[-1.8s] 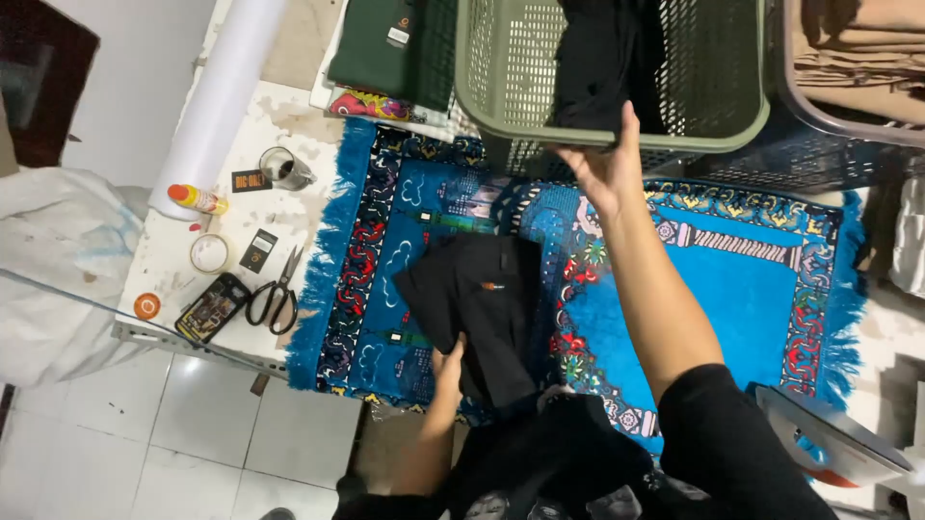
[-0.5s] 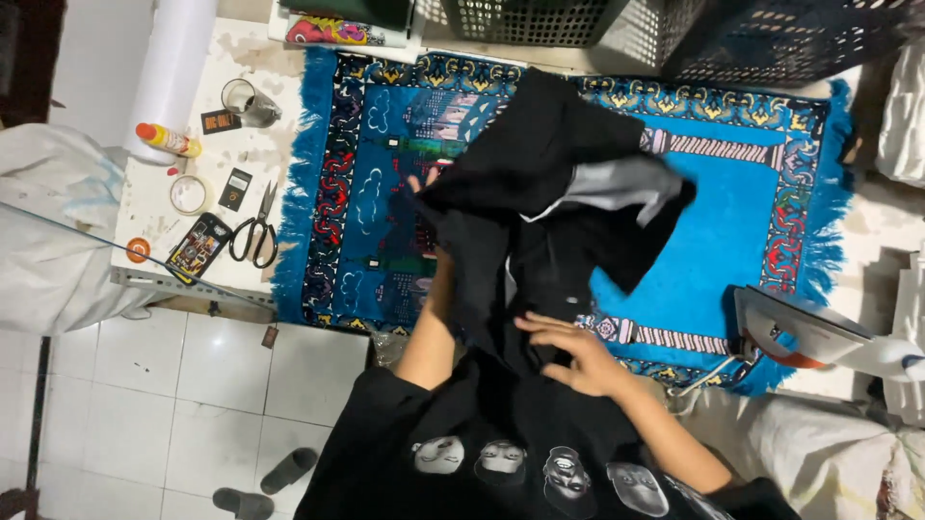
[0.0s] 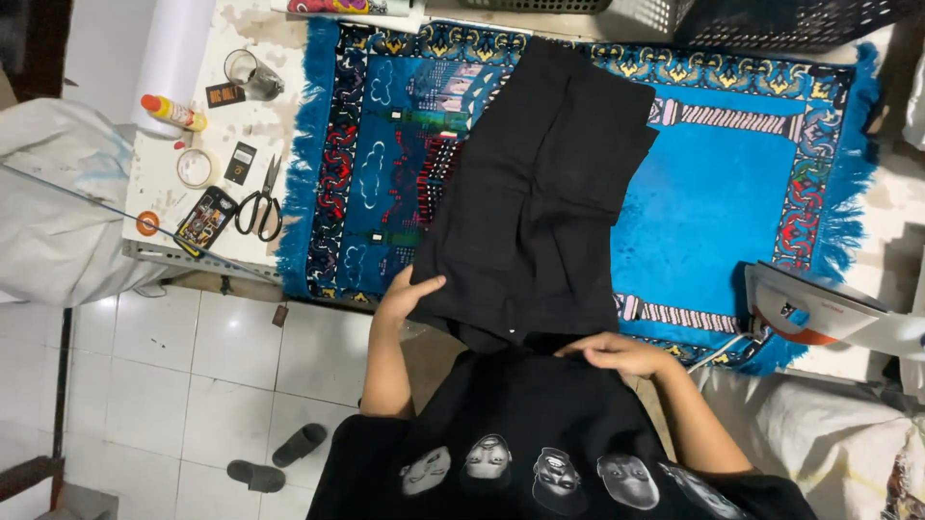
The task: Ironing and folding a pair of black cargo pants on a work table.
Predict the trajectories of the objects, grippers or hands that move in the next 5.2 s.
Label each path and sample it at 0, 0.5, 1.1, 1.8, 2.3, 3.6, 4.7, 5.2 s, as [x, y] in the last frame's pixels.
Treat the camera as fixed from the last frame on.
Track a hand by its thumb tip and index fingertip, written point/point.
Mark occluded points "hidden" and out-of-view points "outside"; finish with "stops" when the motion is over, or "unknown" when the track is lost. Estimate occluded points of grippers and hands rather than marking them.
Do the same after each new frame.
black cargo shorts: [532, 195] [528, 193] [523, 224] [518, 232] [544, 246] [502, 174] [510, 183] [511, 186]
left hand: [453, 279]/[434, 259] [430, 264]/[396, 257] [387, 262]/[370, 250] [460, 323]/[424, 309] [411, 313]/[404, 324] [390, 252]/[387, 260] [531, 299]/[531, 271] [533, 300]/[535, 274]
right hand: [581, 350]/[556, 359] [611, 256]/[609, 265] [562, 332]/[570, 338] [615, 153]/[627, 146] [682, 260]/[679, 254] [640, 278]/[658, 279] [664, 207]/[662, 213] [647, 205]/[677, 198]

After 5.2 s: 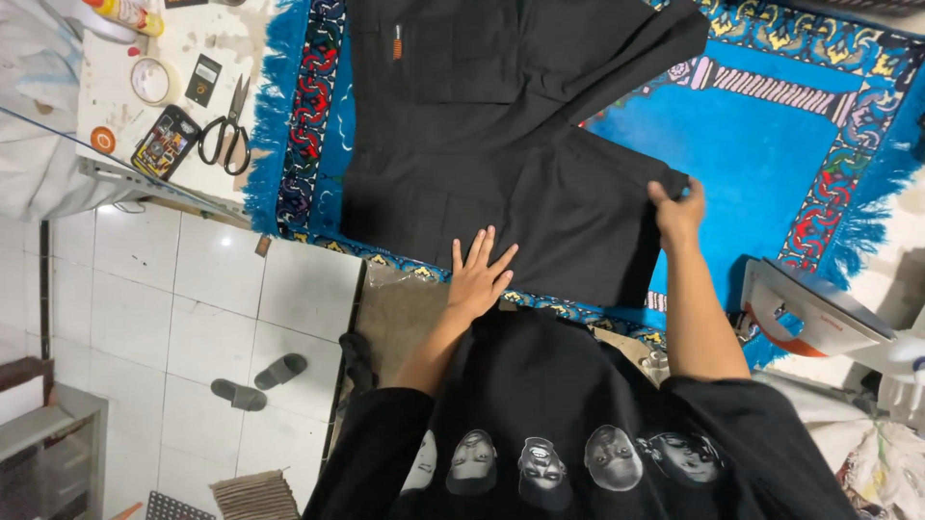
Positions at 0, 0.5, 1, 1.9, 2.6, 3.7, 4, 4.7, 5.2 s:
black cargo shorts: [506, 142] [517, 154] [512, 154] [519, 144] [520, 152] [519, 160] [518, 166] [523, 154] [520, 157]
left hand: [512, 271]/[518, 244] [455, 236]/[437, 210] [363, 206]/[355, 207] [560, 219]/[577, 183] [567, 218]/[584, 189] [568, 273]/[580, 239] [577, 318]/[595, 264] [572, 256]/[572, 254] [575, 248]/[577, 240]
right hand: [653, 179]/[687, 175] [678, 220]/[705, 217] [628, 291]/[648, 290] [654, 172]/[671, 182] [597, 257]/[629, 231] [625, 196]/[653, 169] [690, 259]/[693, 259] [648, 259]/[650, 274] [641, 257]/[650, 251]

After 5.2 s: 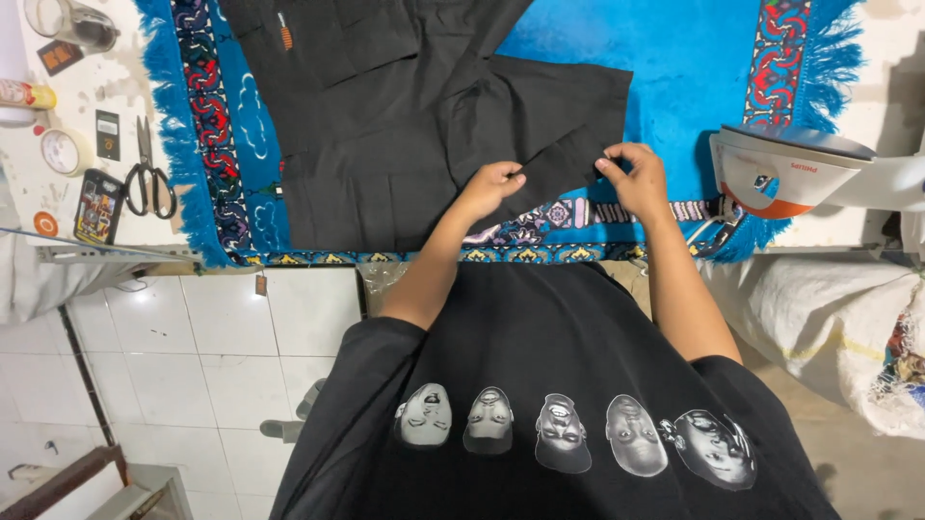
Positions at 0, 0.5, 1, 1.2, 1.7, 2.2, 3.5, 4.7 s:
black cargo shorts: [434, 98] [432, 119] [432, 127] [429, 118] [419, 102] [418, 101] [440, 96] [419, 105]
left hand: [525, 177]/[527, 169] [488, 254]/[475, 222] [390, 245]/[328, 248] [345, 229]/[285, 235] [286, 162]/[278, 175] [253, 139]/[251, 129] [296, 134]/[278, 121] [291, 252]/[288, 241]
right hand: [597, 163]/[604, 153] [575, 243]/[590, 193] [567, 241]/[550, 221] [581, 215]/[571, 204] [600, 123]/[599, 116] [603, 119]/[603, 115] [625, 149]/[643, 153] [641, 225]/[642, 225]

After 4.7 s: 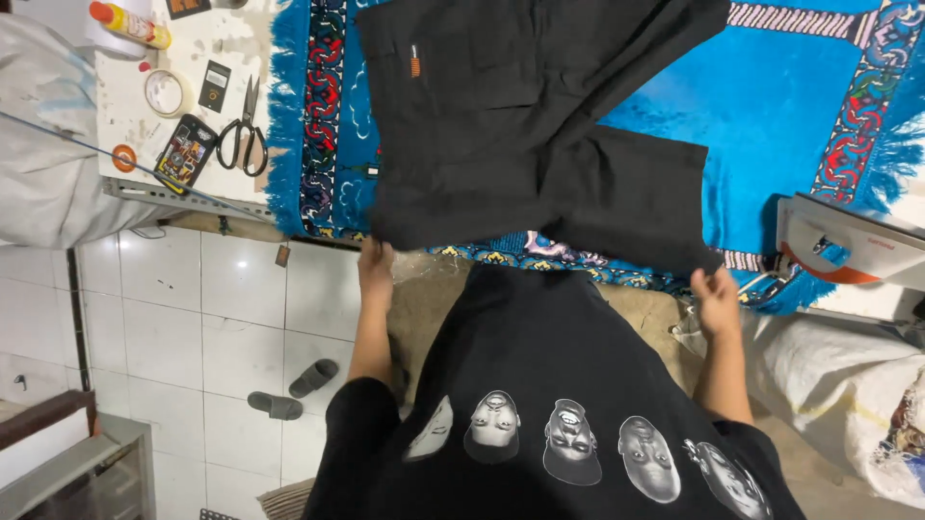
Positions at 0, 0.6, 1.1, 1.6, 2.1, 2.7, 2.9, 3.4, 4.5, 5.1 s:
black cargo shorts: [528, 123] [521, 141] [520, 130] [537, 122] [547, 110] [535, 145] [533, 149] [539, 169] [538, 141] [527, 145]
left hand: [388, 235]/[378, 224] [383, 237]/[378, 227] [364, 219]/[359, 216] [392, 177]/[391, 174] [388, 123]/[387, 147] [399, 205]/[384, 189] [405, 229]/[370, 223] [428, 259]/[386, 253] [385, 19]/[369, 17] [528, 222]/[524, 183]
right hand: [698, 270]/[699, 271] [629, 184]/[642, 156] [686, 74]/[696, 62] [670, 220]/[690, 231] [742, 197]/[752, 199] [715, 239]/[716, 219] [691, 266]/[687, 245] [668, 295]/[666, 276] [558, 287]/[561, 241] [663, 170]/[685, 162]

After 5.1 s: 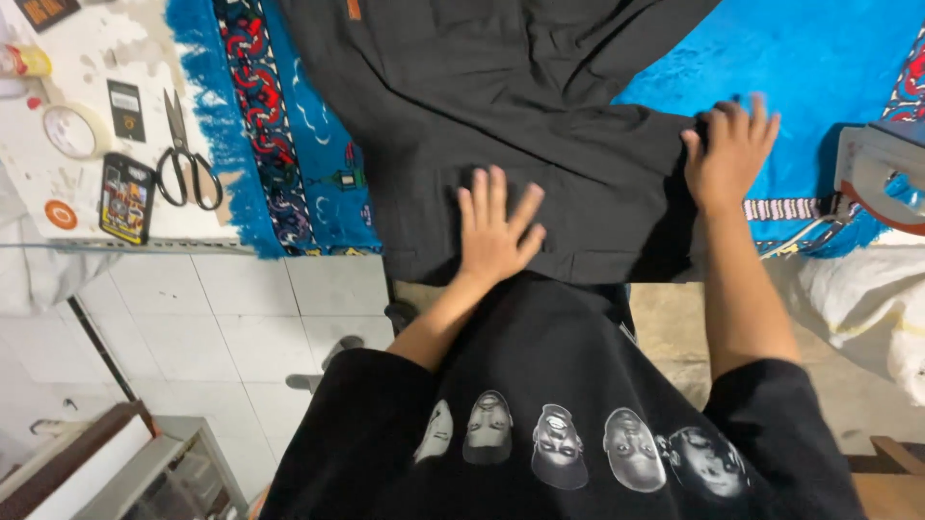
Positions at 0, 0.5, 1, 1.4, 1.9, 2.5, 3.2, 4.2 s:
black cargo shorts: [520, 123] [529, 149] [542, 152] [540, 163] [546, 167] [544, 165] [535, 132] [560, 15]
left hand: [536, 220]/[526, 180] [525, 250]/[506, 214] [582, 280]/[581, 276] [613, 268]/[603, 264] [583, 257]/[579, 256] [446, 269]/[441, 262] [383, 283]/[397, 243] [203, 142]/[215, 77]
right hand: [692, 125]/[719, 107] [735, 101]/[751, 82] [698, 274]/[682, 283] [677, 258]/[682, 276] [660, 266]/[667, 263] [670, 264]/[673, 270] [737, 254]/[706, 234] outside

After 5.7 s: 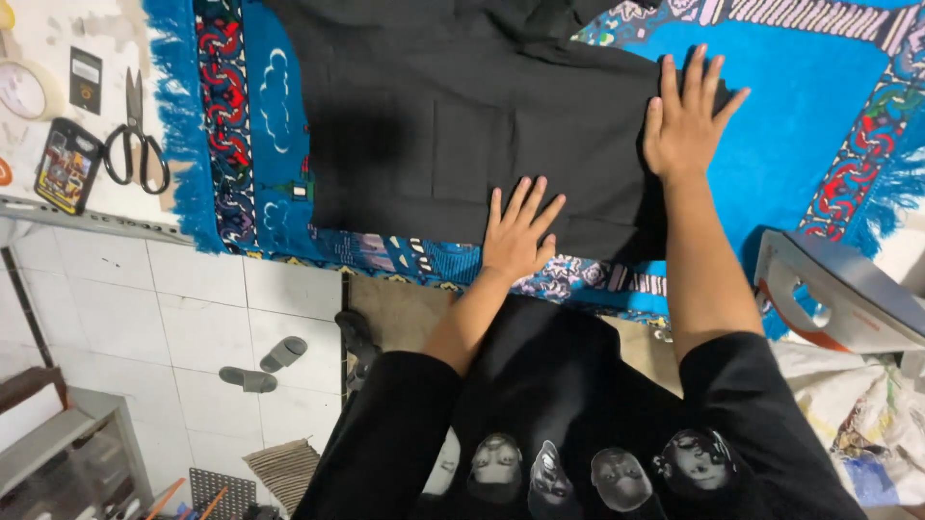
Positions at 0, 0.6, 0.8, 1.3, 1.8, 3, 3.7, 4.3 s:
white spray bottle: hidden hidden hidden hidden hidden outside outside [689, 361]
left hand: [553, 235]/[563, 196] [571, 142]/[574, 93] [568, 143]/[572, 89] [569, 143]/[574, 84] [439, 176]/[418, 137] [543, 261]/[551, 224] [428, 333]/[417, 307] [413, 325]/[407, 314]
right hand: [651, 97]/[667, 52] [585, 129]/[606, 82] [597, 114]/[637, 69] [632, 161]/[672, 119] [594, 200]/[622, 164] [789, 354]/[818, 364] outside [677, 337]/[711, 322]

